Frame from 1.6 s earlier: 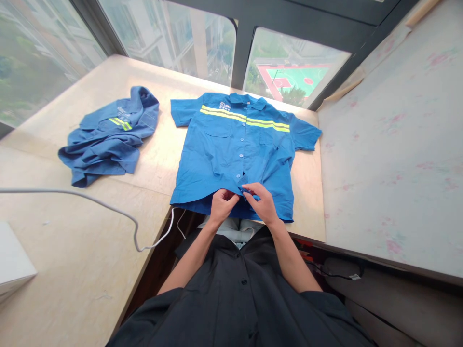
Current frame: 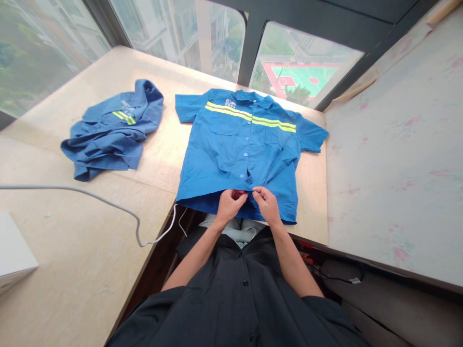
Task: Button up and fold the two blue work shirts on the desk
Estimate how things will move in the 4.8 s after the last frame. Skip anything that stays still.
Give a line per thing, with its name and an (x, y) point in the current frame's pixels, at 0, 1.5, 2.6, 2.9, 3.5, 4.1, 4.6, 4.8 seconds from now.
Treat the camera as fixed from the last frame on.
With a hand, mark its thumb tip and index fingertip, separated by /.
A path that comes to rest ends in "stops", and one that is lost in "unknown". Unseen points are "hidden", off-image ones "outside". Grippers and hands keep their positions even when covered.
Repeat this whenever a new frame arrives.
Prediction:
left hand: (249, 194)/(246, 195) (250, 195)/(245, 197) (212, 196)/(215, 197) (212, 192)/(211, 192) (213, 164)/(211, 164) (199, 184)/(197, 193) (194, 191)/(189, 201) (210, 184)/(203, 178)
right hand: (253, 192)/(251, 191) (254, 192)/(252, 193) (255, 218)/(258, 195) (260, 213)/(261, 197) (258, 189)/(260, 180) (279, 198)/(273, 196) (270, 199)/(264, 195) (261, 183)/(253, 177)

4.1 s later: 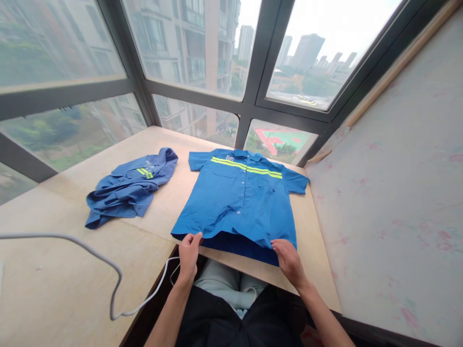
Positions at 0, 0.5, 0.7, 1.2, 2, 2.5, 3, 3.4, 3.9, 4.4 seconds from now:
bright blue work shirt with yellow stripes: (242, 194) (242, 197) (242, 197) (243, 196) (242, 202) (244, 203) (244, 202) (244, 203) (243, 206) (242, 206)
left hand: (201, 232)/(197, 242) (195, 239)/(190, 251) (210, 233)/(205, 226) (225, 240)/(223, 226) (222, 231)/(216, 228) (243, 223)/(245, 226) (240, 223)/(240, 227) (236, 223)/(236, 227) (233, 222)/(233, 226) (232, 227)/(235, 224)
right hand: (277, 248)/(271, 246) (269, 249)/(263, 245) (258, 232)/(250, 225) (251, 218)/(244, 218) (254, 231)/(245, 224) (253, 230)/(243, 226) (250, 229)/(240, 226) (244, 225)/(239, 225) (241, 228)/(239, 225) (239, 226)/(236, 227)

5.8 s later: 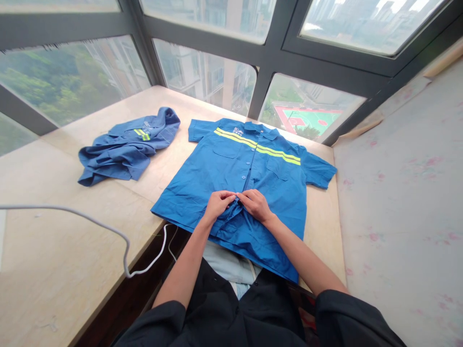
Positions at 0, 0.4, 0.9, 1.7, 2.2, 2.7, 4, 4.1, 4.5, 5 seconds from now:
left hand: (236, 196)/(237, 196) (241, 204)/(239, 197) (233, 203)/(238, 197) (232, 203)/(238, 199) (232, 203)/(238, 199) (235, 202)/(237, 200) (230, 203)/(232, 198) (230, 206)/(233, 202) (231, 216)/(234, 203) (251, 221)/(248, 203)
right hand: (240, 200)/(234, 195) (241, 199)/(235, 199) (239, 200)/(236, 201) (239, 200)/(236, 199) (240, 200)/(237, 200) (242, 199)/(242, 201) (236, 199)/(239, 203) (238, 199)/(239, 201) (250, 211)/(252, 196) (262, 222)/(263, 206)

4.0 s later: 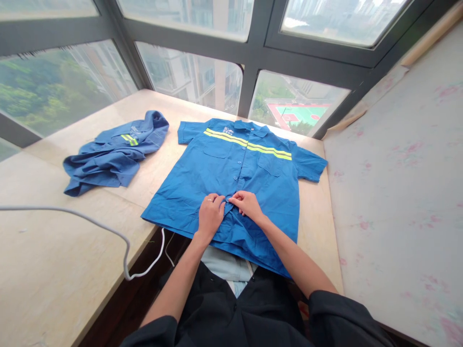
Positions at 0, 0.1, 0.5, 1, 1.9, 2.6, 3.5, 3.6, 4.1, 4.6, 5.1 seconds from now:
left hand: (223, 202)/(225, 198) (223, 206)/(226, 202) (224, 216)/(227, 203) (245, 219)/(241, 201) (238, 183)/(238, 179) (240, 186)/(241, 185) (241, 183)/(241, 180) stops
right hand: (229, 199)/(232, 202) (231, 198)/(232, 200) (244, 209)/(245, 195) (257, 220)/(257, 203) (258, 221)/(257, 205) (241, 187)/(236, 181) (249, 184)/(242, 184) stops

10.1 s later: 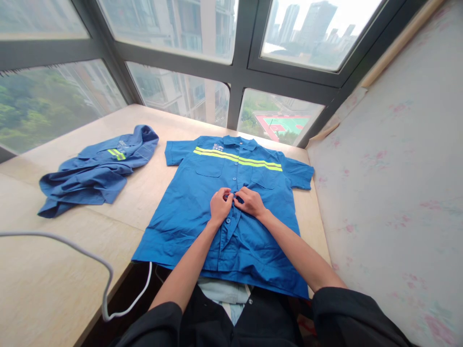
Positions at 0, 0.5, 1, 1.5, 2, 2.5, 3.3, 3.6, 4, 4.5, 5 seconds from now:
left hand: (231, 195)/(231, 191) (229, 195)/(232, 193) (229, 210)/(229, 197) (223, 213)/(220, 197) (214, 214)/(210, 198) (185, 221)/(172, 210) (234, 189)/(234, 184) (235, 185)/(233, 182) stops
right hand: (235, 198)/(236, 198) (234, 198)/(235, 198) (241, 188)/(240, 185) (240, 198)/(241, 185) (248, 202)/(249, 190) (254, 205)/(254, 195) (255, 209)/(255, 198) (252, 194)/(250, 189) (237, 185)/(231, 181) (245, 185)/(240, 186) (242, 184)/(241, 187)

